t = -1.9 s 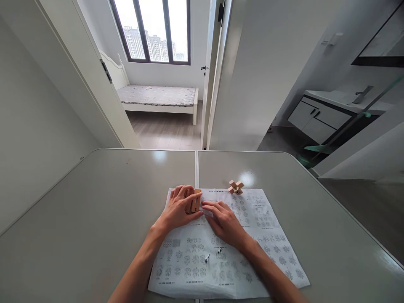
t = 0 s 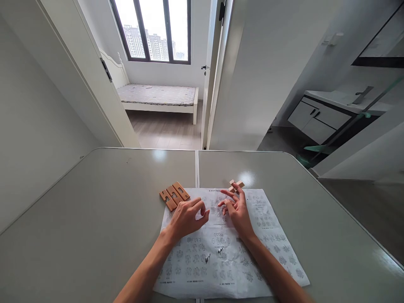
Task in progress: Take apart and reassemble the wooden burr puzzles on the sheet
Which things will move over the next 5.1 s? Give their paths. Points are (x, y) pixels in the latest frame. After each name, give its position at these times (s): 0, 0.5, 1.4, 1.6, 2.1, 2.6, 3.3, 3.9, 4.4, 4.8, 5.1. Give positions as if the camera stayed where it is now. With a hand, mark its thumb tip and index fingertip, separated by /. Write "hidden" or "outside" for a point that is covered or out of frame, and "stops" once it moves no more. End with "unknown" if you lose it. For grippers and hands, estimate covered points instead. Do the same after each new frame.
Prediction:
light wooden burr puzzle: (237, 186) (238, 187) (225, 190) (217, 196) (209, 204) (207, 204) (210, 209) (214, 210) (214, 207) stops
left hand: (206, 210)/(203, 216) (207, 212)/(200, 221) (209, 209)/(205, 213) (209, 208)/(206, 201) (213, 214)/(212, 197) (210, 220)/(212, 196) (213, 228)/(215, 199) (222, 228)/(217, 197) (223, 222)/(215, 196) stops
right hand: (225, 198)/(232, 183) (229, 196)/(241, 184) (228, 200)/(231, 201) (224, 206)/(228, 208) (220, 210)/(217, 210) (215, 212)/(210, 222) (208, 215)/(207, 223) (215, 211)/(210, 211) (215, 208)/(211, 204) stops

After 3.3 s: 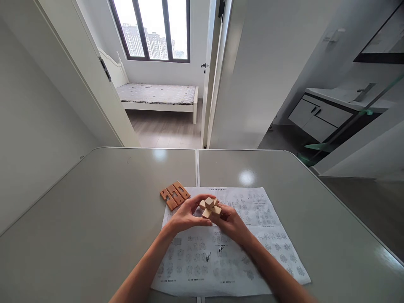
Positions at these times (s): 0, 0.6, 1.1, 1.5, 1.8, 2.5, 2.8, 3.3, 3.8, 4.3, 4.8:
light wooden burr puzzle: (210, 208) (214, 208) (214, 205) (215, 205) (215, 205) (213, 203) (213, 204) (213, 203) (202, 192) (206, 194) (212, 200)
left hand: (213, 226)/(215, 198) (222, 227)/(217, 196) (223, 221)/(215, 194) stops
right hand: (208, 214)/(207, 222) (215, 210)/(210, 210) (215, 207)/(211, 203) (215, 207)/(215, 206) (215, 207)/(214, 205) (223, 199)/(208, 196) (223, 198)/(208, 197) (224, 198)/(208, 198) (218, 202)/(216, 197) (210, 210)/(213, 197) (214, 206)/(212, 205)

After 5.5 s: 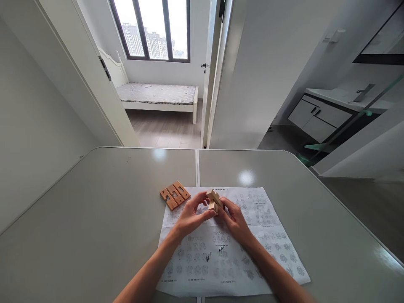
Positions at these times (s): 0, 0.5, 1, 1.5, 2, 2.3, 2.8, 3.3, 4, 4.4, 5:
light wooden burr puzzle: (214, 202) (213, 202) (215, 202) (215, 202) (206, 198) (210, 205) (210, 211) (207, 214) (201, 214) (160, 216) (157, 213)
light notched wooden block: hidden hidden hidden hidden (215, 209) (217, 210) (217, 212) (213, 213) (207, 213) (166, 212) (161, 210)
light notched wooden block: hidden hidden (219, 200) (230, 194) (232, 207) (228, 209) (224, 207) (218, 212) (212, 213) (170, 208) (166, 206)
left hand: (216, 211)/(215, 196) (214, 211)/(216, 197) (215, 211)/(214, 194) (218, 212)/(213, 192) (208, 206)/(213, 193) (209, 211)/(215, 200) (218, 227)/(220, 201) (219, 227)/(219, 200) (211, 225)/(211, 202) (174, 215)/(164, 200) (169, 209)/(159, 199)
right hand: (216, 206)/(215, 213) (218, 206)/(218, 218) (225, 203)/(229, 219) (235, 197)/(227, 197) (227, 196)/(232, 196) (223, 199)/(227, 209) (219, 201)/(218, 202) (221, 202)/(217, 199) (221, 199)/(219, 200) (220, 201)/(218, 203) (219, 203)/(216, 205)

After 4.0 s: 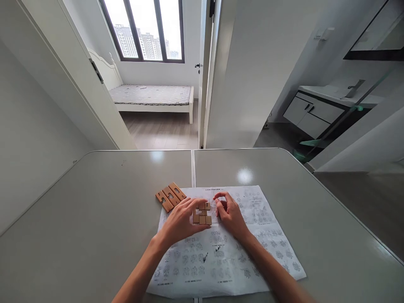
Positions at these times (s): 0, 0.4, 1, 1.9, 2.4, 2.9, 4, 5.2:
light wooden burr puzzle: (198, 215) (157, 220) stops
light notched wooden block: (203, 215) (162, 215) (158, 213) (162, 213) stops
light notched wooden block: (208, 214) (167, 211) stops
left hand: (207, 227)/(207, 204) (170, 218)/(160, 203) (165, 212)/(154, 203) (149, 192)/(135, 202) (151, 193)/(138, 201) (154, 193)/(144, 200) (155, 192)/(146, 200) (156, 193)/(149, 199)
right hand: (217, 200)/(215, 201) (215, 202)/(213, 204) (215, 204)/(212, 206) (214, 205)/(211, 206) (215, 205)/(211, 207) (214, 208)/(210, 208) stops

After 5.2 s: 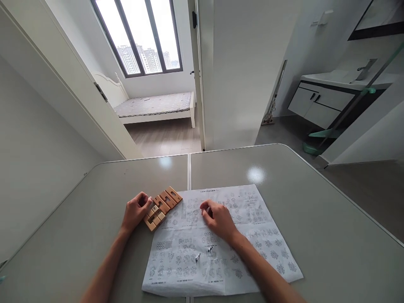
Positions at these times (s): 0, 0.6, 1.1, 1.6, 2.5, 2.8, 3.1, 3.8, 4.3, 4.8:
flat slotted wooden piece with side notch: (162, 205) (162, 205) (162, 205) (162, 205) (164, 206) (166, 199) (171, 201) (184, 204) (195, 206) (194, 207)
flat slotted wooden piece: (168, 199) (168, 199) (168, 199) (168, 199) (170, 200) (172, 195) (178, 195) (188, 188) (199, 179) (199, 179)
flat slotted wooden piece: (174, 195) (174, 195) (174, 195) (174, 195) (175, 195) (177, 193) (183, 194) (209, 201) (212, 204) (212, 204)
left hand: (152, 198)/(146, 205) (152, 198)/(146, 204) (152, 198)/(146, 204) (152, 198)/(146, 204) (175, 208)/(168, 190) (174, 205)/(176, 192) (181, 206)/(184, 193) (204, 215)/(213, 200) (191, 213)/(196, 201) (191, 211)/(190, 207)
right hand: (204, 211)/(200, 212) (204, 211)/(200, 211) (204, 211)/(200, 212) (204, 211)/(200, 211) (204, 210)/(200, 211) (204, 210)/(200, 211) (204, 209)/(200, 210) (211, 197)/(208, 200) (213, 200)/(212, 198) (210, 214)/(211, 191)

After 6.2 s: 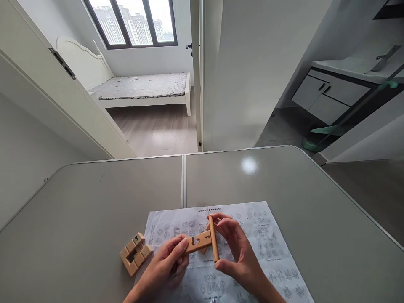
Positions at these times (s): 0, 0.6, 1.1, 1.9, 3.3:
flat slotted wooden piece with side notch: (198, 242) (197, 244) (199, 246) (199, 247) (208, 255)
flat slotted wooden piece: (213, 239) (211, 242) (207, 248) (205, 250) (199, 260)
left hand: (187, 238)/(186, 254) (188, 240)/(186, 255) (189, 240)/(188, 256) (189, 242)/(189, 256) (194, 249)/(193, 267)
right hand: (216, 267)/(218, 230) (208, 277)/(215, 231) (203, 282)/(211, 234) (200, 287)/(209, 238) outside/(202, 245)

